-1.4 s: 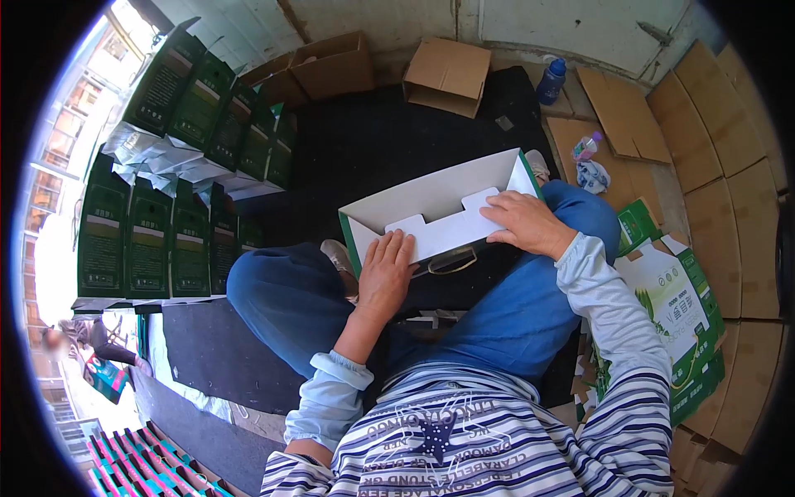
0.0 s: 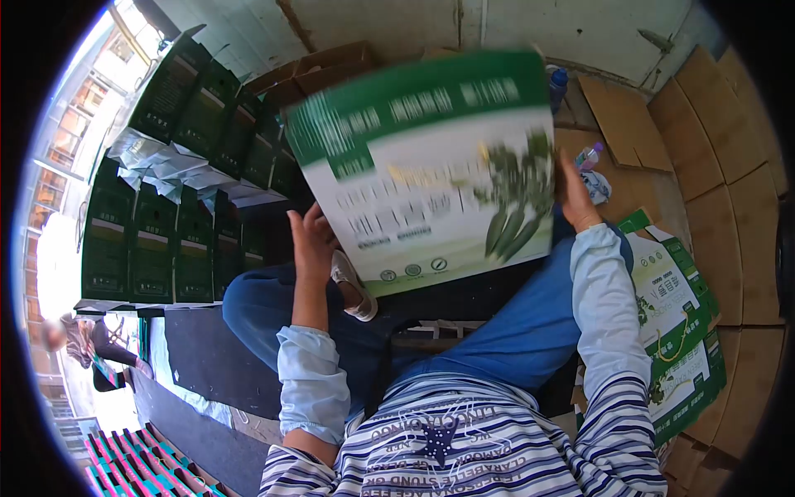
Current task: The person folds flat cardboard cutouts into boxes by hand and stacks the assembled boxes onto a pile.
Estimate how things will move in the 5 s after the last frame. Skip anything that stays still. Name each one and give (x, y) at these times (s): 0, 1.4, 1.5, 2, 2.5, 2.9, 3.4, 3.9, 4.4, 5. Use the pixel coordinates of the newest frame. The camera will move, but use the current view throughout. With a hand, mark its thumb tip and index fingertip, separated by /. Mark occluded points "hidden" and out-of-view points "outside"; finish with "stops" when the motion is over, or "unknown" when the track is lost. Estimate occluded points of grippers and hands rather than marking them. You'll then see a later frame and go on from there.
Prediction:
green and white cardboard box with rope handle: (429, 174) (417, 224) (416, 224) (419, 217) (423, 219) (424, 223) (425, 224) (417, 225) stops
left hand: (289, 212)/(327, 202) (307, 222)/(337, 217) (310, 220)/(337, 217) (321, 217)/(340, 213) (350, 223)/(349, 225) (344, 228)/(346, 229) (345, 237)/(337, 227) (326, 210)/(341, 232) (350, 255)/(330, 235) (357, 257)/(329, 237)
right hand: (563, 152)/(541, 153) (484, 169)/(495, 166) (482, 167)/(495, 166) (479, 152)/(497, 161) (475, 157)/(487, 163) (478, 176)/(484, 164) (488, 194)/(488, 174) (484, 205)/(473, 169) stops

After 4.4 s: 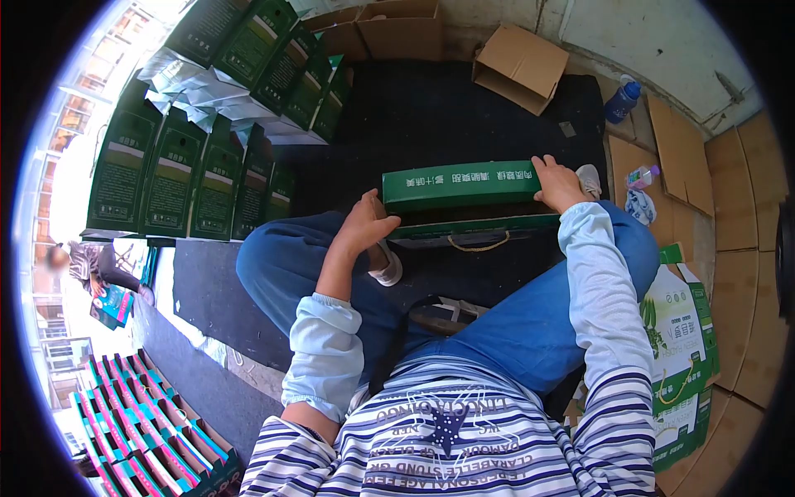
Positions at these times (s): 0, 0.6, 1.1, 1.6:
left hand: (392, 218)/(373, 192) (400, 223)/(372, 194) (425, 224)/(406, 231) (422, 241)/(405, 225)
right hand: (539, 196)/(537, 161) (541, 198)/(539, 160) (540, 198)/(538, 160) (560, 184)/(574, 168)

